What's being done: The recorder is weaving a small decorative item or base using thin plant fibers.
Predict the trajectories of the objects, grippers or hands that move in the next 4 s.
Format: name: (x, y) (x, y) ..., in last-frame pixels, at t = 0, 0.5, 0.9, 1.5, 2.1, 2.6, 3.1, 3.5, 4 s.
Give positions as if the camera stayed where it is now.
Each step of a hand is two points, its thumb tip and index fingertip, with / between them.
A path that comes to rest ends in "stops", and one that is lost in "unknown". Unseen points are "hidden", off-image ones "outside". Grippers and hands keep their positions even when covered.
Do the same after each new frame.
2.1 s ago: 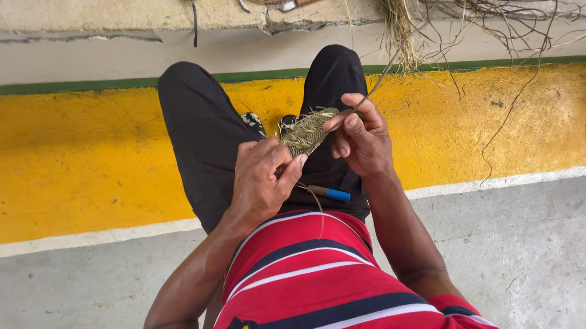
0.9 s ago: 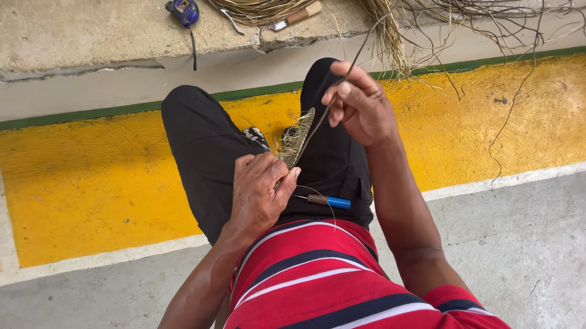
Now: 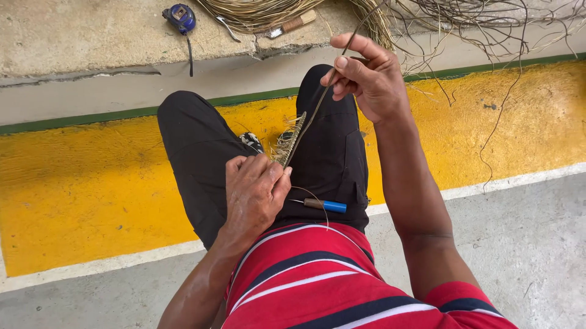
oval woven fiber base: (287, 148) (288, 148) (286, 148) (287, 146) (271, 147) (283, 167) (268, 171) (267, 168) (300, 166)
long dark fiber strand: (346, 49) (344, 56) (346, 63) (336, 71) (223, 68) (213, 144) (203, 220) (193, 228) (179, 240)
left hand: (292, 172)/(284, 178) (292, 174)/(287, 176) (291, 174)/(285, 176) (293, 168)/(286, 170) (277, 134)/(269, 143) (290, 189)/(285, 172) (289, 199)/(286, 195) (291, 190)/(285, 183) (297, 161)/(295, 153)
right hand: (341, 60)/(334, 41) (351, 41)/(342, 34) (362, 30)/(353, 24) (368, 33)/(354, 23) (275, 188)/(280, 155) (306, 174)/(302, 167) (300, 186)/(304, 177) (305, 185)/(307, 176) (315, 162)/(316, 156)

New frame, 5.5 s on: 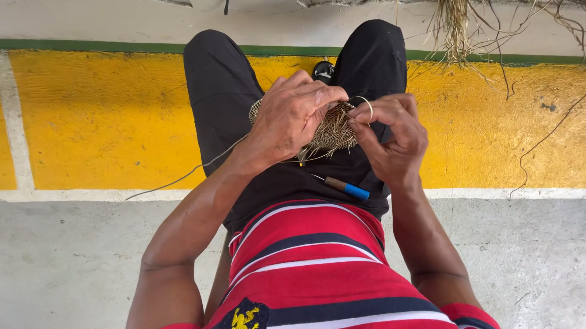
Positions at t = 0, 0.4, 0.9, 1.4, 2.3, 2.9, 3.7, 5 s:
long dark fiber strand: (188, 175) (179, 182) (182, 185) (196, 181) (186, 187) (173, 189) (181, 184) (194, 175)
left hand: (326, 110)/(344, 97) (331, 108)/(345, 96) (332, 105)/(346, 92) (333, 114)/(348, 106) (333, 116)/(338, 104) (322, 113)/(339, 98) (322, 111)/(339, 97) (326, 126)/(343, 114)
right hand: (350, 120)/(361, 119) (347, 117)/(358, 117) (342, 111)/(346, 106) (346, 94)/(341, 88) (343, 59)/(364, 76) (346, 141)/(355, 125) (338, 114)/(343, 111) (376, 51)/(374, 47)

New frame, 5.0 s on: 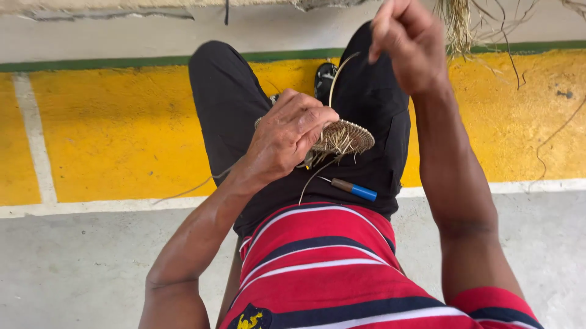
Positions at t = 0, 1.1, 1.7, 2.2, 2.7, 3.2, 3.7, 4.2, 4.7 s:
oval woven fiber base: (326, 137) (308, 152) (306, 157) (312, 152) (322, 152) (332, 154) (334, 146) (327, 140) (319, 141)
long dark fiber strand: (194, 187) (192, 199) (114, 165) (133, 185) (154, 175) (167, 191) (153, 189) (135, 171) (127, 162)
left hand: (321, 130)/(337, 118) (300, 163)/(292, 139) (289, 174)/(289, 157) (308, 169)/(293, 171) (318, 181)/(325, 164) (326, 160)/(323, 148) (326, 143)/(328, 133) (322, 126)/(341, 114) (321, 118)/(339, 106)
right hand: (368, 52)/(366, 47) (337, 155)/(339, 144) (338, 164)/(338, 153) (337, 173)/(342, 163) (348, 172)/(352, 161) (342, 158)/(348, 147) (342, 105)/(354, 124) (364, 156)/(361, 145) (341, 130)/(350, 127)

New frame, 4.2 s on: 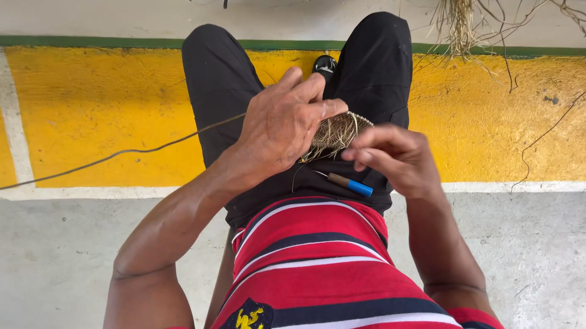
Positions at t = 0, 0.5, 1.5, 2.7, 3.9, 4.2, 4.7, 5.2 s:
long dark fiber strand: (124, 152) (115, 142) (113, 136) (119, 140) (120, 142) (122, 143) (122, 145) (132, 150)
left hand: (324, 118)/(344, 107) (323, 110)/(342, 99) (322, 113)/(343, 102) (331, 108)/(331, 102) (326, 109)/(337, 94) (327, 109)/(339, 93) (326, 127)/(345, 113) (331, 113)/(331, 103)
right hand: (365, 151)/(362, 140) (342, 123)/(353, 121) (357, 113)/(360, 105) (347, 84)/(365, 92) (333, 116)/(348, 116) (328, 115)/(343, 113) (341, 115)/(331, 106) (337, 86)/(353, 93)

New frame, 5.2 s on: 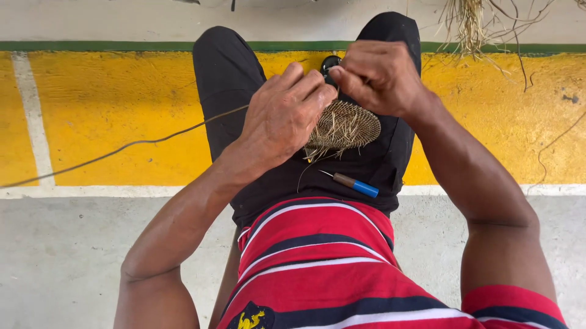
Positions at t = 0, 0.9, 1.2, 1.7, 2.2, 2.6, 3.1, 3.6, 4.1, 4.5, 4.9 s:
long dark fiber strand: (133, 143) (120, 125) (118, 127) (130, 131) (140, 133) (132, 131) (130, 127) (123, 119) (133, 173) (109, 135) (126, 135)
left hand: (329, 105)/(329, 95) (329, 104)/(330, 95) (329, 100)/(329, 92) (325, 96)/(338, 83) (331, 98)/(341, 84) (328, 112)/(343, 100) (327, 124)/(342, 107) (328, 114)/(321, 108) (316, 101)/(331, 78) (311, 88)/(310, 75) (320, 110)/(318, 84)
right hand: (335, 79)/(352, 86) (348, 78)/(349, 94) (352, 82)/(351, 95) (345, 107)/(349, 99) (346, 99)/(347, 101) (351, 94)/(350, 81) (353, 64)/(347, 64) (334, 99)/(345, 107) (340, 107)/(337, 97) (335, 100)/(329, 89) (337, 98)/(334, 88)

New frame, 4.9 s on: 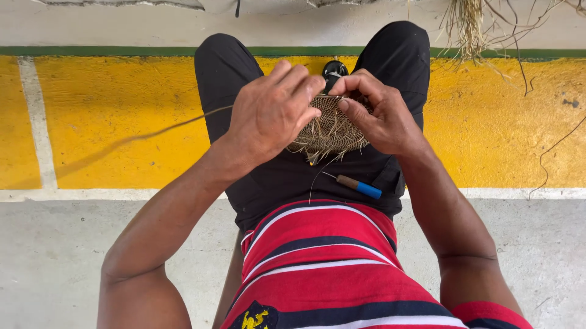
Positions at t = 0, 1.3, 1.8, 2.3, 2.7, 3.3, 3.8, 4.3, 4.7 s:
oval woven fiber base: (322, 124) (325, 125) (326, 119) (325, 124) (329, 128) (332, 130) (324, 122) (320, 121) (311, 119)
long dark fiber strand: (133, 139) (152, 180) (151, 190) (162, 197) (165, 186) (180, 214) (181, 173) (183, 133) (174, 116)
blue-handled awl: (358, 186) (358, 186) (357, 191) (347, 171) (348, 171) (359, 170) (355, 193) (346, 208) (346, 208)
left hand: (320, 114)/(319, 88) (325, 114)/(316, 91) (318, 101)/(316, 93) (321, 113)/(320, 103) (323, 120)/(324, 109) (325, 128)/(324, 119) (315, 103)/(315, 96) (316, 109)/(318, 100) (308, 112)/(309, 98)
right hand: (338, 102)/(335, 93) (342, 108)/(338, 88) (348, 196)/(356, 183) (339, 153)/(333, 145) (341, 150)/(337, 142) (360, 144)/(337, 149) (345, 196)/(346, 181) (432, 86)/(429, 90) (397, 38)/(395, 46)

